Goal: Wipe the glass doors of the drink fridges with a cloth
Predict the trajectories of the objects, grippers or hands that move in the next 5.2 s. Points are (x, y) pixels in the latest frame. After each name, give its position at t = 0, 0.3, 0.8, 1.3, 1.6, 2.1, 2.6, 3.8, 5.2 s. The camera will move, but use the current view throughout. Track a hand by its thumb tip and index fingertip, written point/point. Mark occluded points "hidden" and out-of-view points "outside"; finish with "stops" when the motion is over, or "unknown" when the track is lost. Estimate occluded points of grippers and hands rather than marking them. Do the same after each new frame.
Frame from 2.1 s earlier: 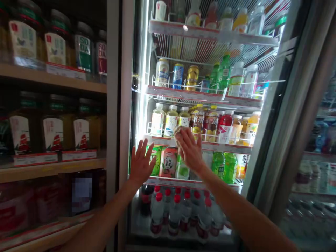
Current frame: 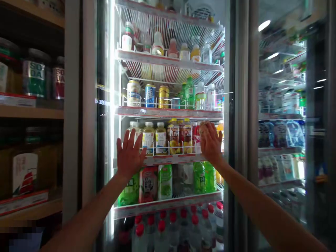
small beige cloth: (204, 129) (233, 134) (193, 124) (182, 120) (160, 124) (158, 104) (118, 116) (184, 177) (192, 188)
left hand: (146, 148)/(143, 133) (146, 148)/(143, 133) (145, 148)/(142, 133) (141, 148)/(139, 133) (124, 142)/(117, 127) (119, 144)/(112, 130) (101, 149)/(92, 134) (151, 189)/(153, 174) (147, 238)/(151, 215)
right hand: (199, 143)/(198, 131) (223, 142)/(227, 131) (195, 134)/(193, 121) (184, 129)/(179, 116) (171, 130)/(163, 117) (152, 123)/(146, 109) (126, 131)/(112, 118) (190, 184)/(180, 175) (193, 207)/(186, 195)

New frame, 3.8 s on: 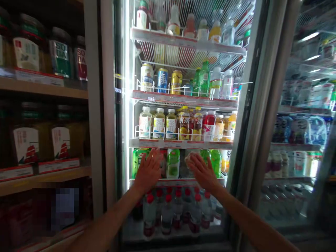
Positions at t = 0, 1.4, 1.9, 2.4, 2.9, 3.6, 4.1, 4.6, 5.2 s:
small beige cloth: (191, 159) (197, 169) (178, 177) (163, 178) (151, 170) (128, 166) (127, 174) (165, 147) (185, 155)
left hand: (161, 166)/(163, 154) (157, 203)/(160, 187) (153, 198)/(155, 182) (140, 195)/(141, 179) (130, 194)/(130, 177) (115, 194)/(114, 175) (111, 189)/(109, 171) (131, 175)/(129, 157) (148, 172)/(147, 155)
right hand: (196, 165)/(187, 157) (197, 185)/(191, 174) (181, 186)/(173, 177) (168, 189)/(158, 182) (155, 184)/(145, 177) (135, 179)/(124, 173) (135, 180)/(123, 175) (168, 167)/(159, 156) (186, 168)/(179, 157)

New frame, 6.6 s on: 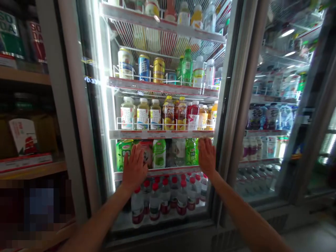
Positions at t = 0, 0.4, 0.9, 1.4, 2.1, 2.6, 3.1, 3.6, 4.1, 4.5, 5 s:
small beige cloth: (203, 142) (211, 130) (204, 129) (183, 135) (172, 136) (170, 129) (161, 129) (145, 133) (123, 132) (108, 120) (109, 124)
left hand: (146, 162)/(145, 147) (142, 160)/(141, 146) (138, 157)/(135, 142) (139, 156)/(136, 142) (139, 157)/(136, 143) (138, 159)/(136, 144) (135, 162)/(135, 147) (125, 164)/(124, 148) (110, 168)/(109, 153) (100, 170)/(100, 154) (97, 160)/(96, 144)
right hand: (202, 149)/(203, 138) (202, 140)/(204, 129) (199, 139)/(202, 127) (185, 144)/(182, 132) (174, 145)/(170, 133) (169, 142)/(165, 130) (160, 142)/(152, 130) (149, 146)/(141, 136) (128, 144)/(115, 135) (117, 138)/(99, 128) (119, 133)/(103, 123)

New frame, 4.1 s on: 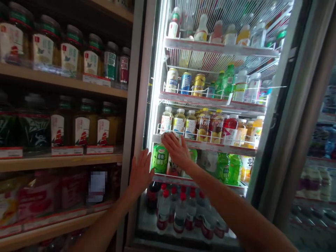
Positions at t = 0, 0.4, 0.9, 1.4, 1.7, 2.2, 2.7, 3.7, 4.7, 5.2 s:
small beige cloth: (166, 137) (156, 125) (157, 129) (184, 118) (195, 122) (209, 130) (212, 127) (218, 120) (170, 117) (157, 111)
left hand: (151, 167)/(151, 153) (144, 166)/(145, 153) (144, 157)/(144, 144) (157, 140)/(156, 126) (162, 138)/(161, 124) (177, 137)/(175, 123) (178, 132)/(176, 119) (224, 130)/(226, 121) (176, 122)/(173, 111) (165, 118)/(161, 107)
right hand: (169, 148)/(160, 139) (160, 141)/(150, 131) (163, 137)/(153, 128) (184, 133)/(177, 122) (192, 138)/(186, 126) (211, 137)/(210, 125) unknown

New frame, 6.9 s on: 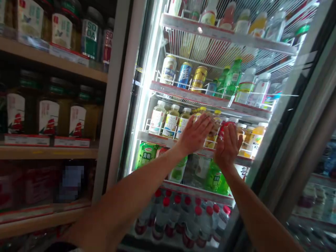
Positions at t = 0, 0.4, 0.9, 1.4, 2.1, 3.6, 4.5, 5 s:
small beige cloth: (207, 122) (208, 142) (182, 141) (155, 131) (163, 161) (180, 150) (182, 186) (167, 162)
left hand: (202, 129)/(209, 118) (197, 143)/(208, 135) (177, 146)/(184, 137) (161, 144)/(162, 131) (157, 165)/(164, 157) (175, 162)/(182, 154) (173, 181)/(184, 180) (160, 170)/(169, 167)
right hand: (219, 141)/(225, 126) (219, 140)/(225, 126) (215, 145)/(222, 132) (209, 153)/(217, 141) (207, 158)/(216, 146) (207, 161)/(214, 148) (206, 161)/(214, 149) (188, 174)/(190, 160)

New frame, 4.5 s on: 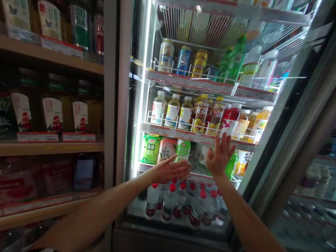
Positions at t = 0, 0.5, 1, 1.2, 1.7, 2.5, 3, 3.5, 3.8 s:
small beige cloth: (186, 171) (171, 150) (148, 142) (156, 152) (153, 134) (146, 120) (183, 135) (186, 122) (196, 122)
left hand: (177, 167)/(188, 165) (164, 158)/(172, 154) (150, 153)/(155, 144) (150, 155)/(155, 146) (156, 144)/(158, 132) (155, 133)/(153, 119) (175, 139)/(183, 128) (180, 130)/(188, 120) (185, 126)/(194, 116)
right hand: (209, 147)/(217, 134) (191, 160)/(192, 147) (191, 160)/(193, 147) (191, 160)/(193, 148) (191, 160)/(194, 147) (191, 149)/(193, 135) (207, 140)/(217, 126) (208, 139)/(218, 125) (210, 124)/(219, 108)

